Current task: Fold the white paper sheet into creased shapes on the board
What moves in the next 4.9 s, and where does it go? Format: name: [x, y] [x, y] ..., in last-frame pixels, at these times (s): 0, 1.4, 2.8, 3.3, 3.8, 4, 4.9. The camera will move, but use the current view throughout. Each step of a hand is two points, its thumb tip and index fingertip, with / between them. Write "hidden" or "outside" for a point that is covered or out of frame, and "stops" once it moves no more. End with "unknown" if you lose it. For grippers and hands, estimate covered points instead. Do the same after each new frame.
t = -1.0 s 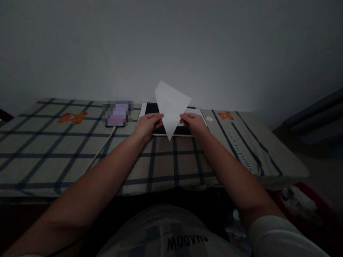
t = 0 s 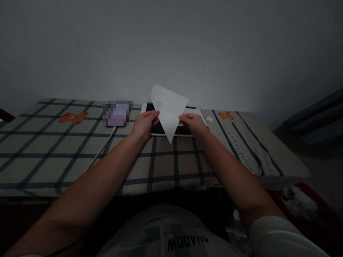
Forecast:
white folded paper sheet: [169, 109] [167, 114] [171, 111] [171, 114] [175, 111] [175, 106] [177, 105]
left hand: [161, 111]/[158, 113] [156, 108]/[153, 111] [148, 103]/[147, 107] [156, 108]/[152, 109] [155, 102]/[149, 104] [155, 101]/[150, 103] [165, 117]/[161, 116]
right hand: [177, 117]/[179, 119] [176, 119]/[178, 122] [180, 117]/[182, 119] [182, 114]/[182, 116] [188, 106]/[188, 108] [192, 106]/[190, 105] [191, 104]/[192, 110]

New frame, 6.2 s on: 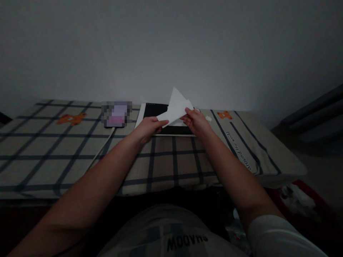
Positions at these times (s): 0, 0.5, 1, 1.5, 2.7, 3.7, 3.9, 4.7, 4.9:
white folded paper sheet: [175, 109] [170, 106] [170, 106] [170, 104] [166, 110] [169, 111] [168, 113] [163, 109] [158, 106]
left hand: [171, 122]/[166, 123] [173, 122]/[167, 124] [174, 123]/[168, 126] [172, 127]/[168, 125] [170, 118]/[163, 122] [171, 119]/[166, 123] [172, 122]/[166, 125] [165, 117]/[161, 121] [162, 115]/[159, 119]
right hand: [183, 107]/[184, 111] [172, 119]/[173, 121] [171, 118]/[174, 121] [172, 118]/[173, 120] [170, 122]/[173, 125] [174, 116]/[177, 120] [174, 116]/[178, 121] [172, 118]/[173, 121] [171, 120]/[172, 122]

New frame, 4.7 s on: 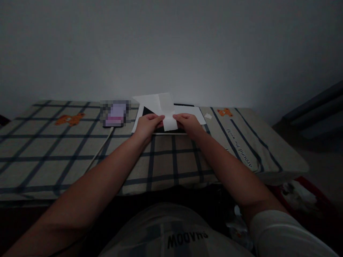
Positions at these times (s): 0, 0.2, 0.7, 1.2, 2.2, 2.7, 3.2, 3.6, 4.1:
white folded paper sheet: [162, 107] [157, 104] [157, 103] [165, 109] [167, 112] [166, 112] [167, 113] [169, 112] [166, 107]
left hand: [164, 116]/[160, 120] [161, 113]/[157, 118] [159, 112]/[155, 118] [167, 118]/[161, 122] [169, 120]/[164, 125] [168, 120]/[164, 124] [168, 121]/[164, 125] [170, 122]/[167, 125] [169, 121]/[166, 121]
right hand: [171, 116]/[172, 119] [170, 118]/[171, 120] [167, 123]/[169, 123] [173, 114]/[174, 116] [173, 114]/[175, 118] [176, 111]/[175, 117] [175, 112]/[176, 117] [174, 113]/[177, 118] [170, 117]/[173, 122]

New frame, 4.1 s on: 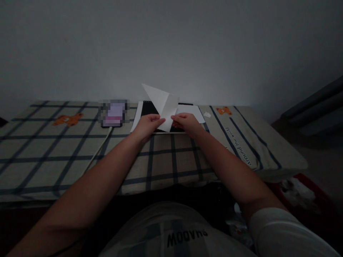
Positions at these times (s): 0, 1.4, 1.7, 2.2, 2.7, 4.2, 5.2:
right hand: [168, 117]/[171, 121] [169, 116]/[171, 122] [168, 117]/[171, 122] [169, 117]/[173, 121] [168, 117]/[173, 121] [172, 113]/[175, 117] [173, 111]/[174, 113]

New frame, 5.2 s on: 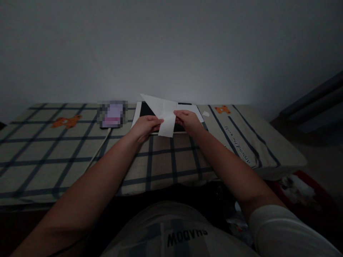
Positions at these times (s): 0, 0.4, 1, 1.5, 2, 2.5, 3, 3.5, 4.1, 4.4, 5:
white folded paper sheet: [164, 112] [164, 111] [165, 112] [165, 112] [165, 113] [165, 114] [165, 114] [164, 112] [160, 108] [163, 118] [164, 123]
left hand: [165, 121]/[161, 122] [165, 119]/[160, 122] [165, 120]/[161, 122] [164, 121]/[162, 121] [165, 118]/[162, 120] [164, 116]/[159, 120] [165, 121]/[160, 122] [164, 118]/[158, 120] [161, 113]/[155, 116] [154, 114]/[149, 103] [164, 127]/[162, 119]
right hand: [171, 111]/[173, 113] [172, 110]/[173, 113] [172, 109]/[174, 112] [173, 108]/[174, 111] [175, 108]/[176, 110] [175, 108]/[176, 110] [176, 108]/[176, 110] [175, 106]/[173, 111] [167, 120]/[168, 118] [169, 123]/[171, 110] [172, 126]/[167, 124]

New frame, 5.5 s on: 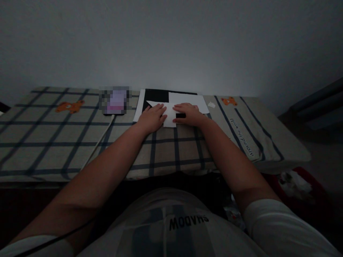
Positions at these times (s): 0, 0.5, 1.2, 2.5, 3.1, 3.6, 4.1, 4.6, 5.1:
right hand: [173, 122]/[172, 110] [173, 126]/[171, 108] [173, 128]/[171, 109] [175, 124]/[171, 110] [176, 126]/[172, 110] [175, 126]/[172, 110] [173, 124]/[171, 110] [173, 124]/[172, 111] [177, 115]/[176, 116]

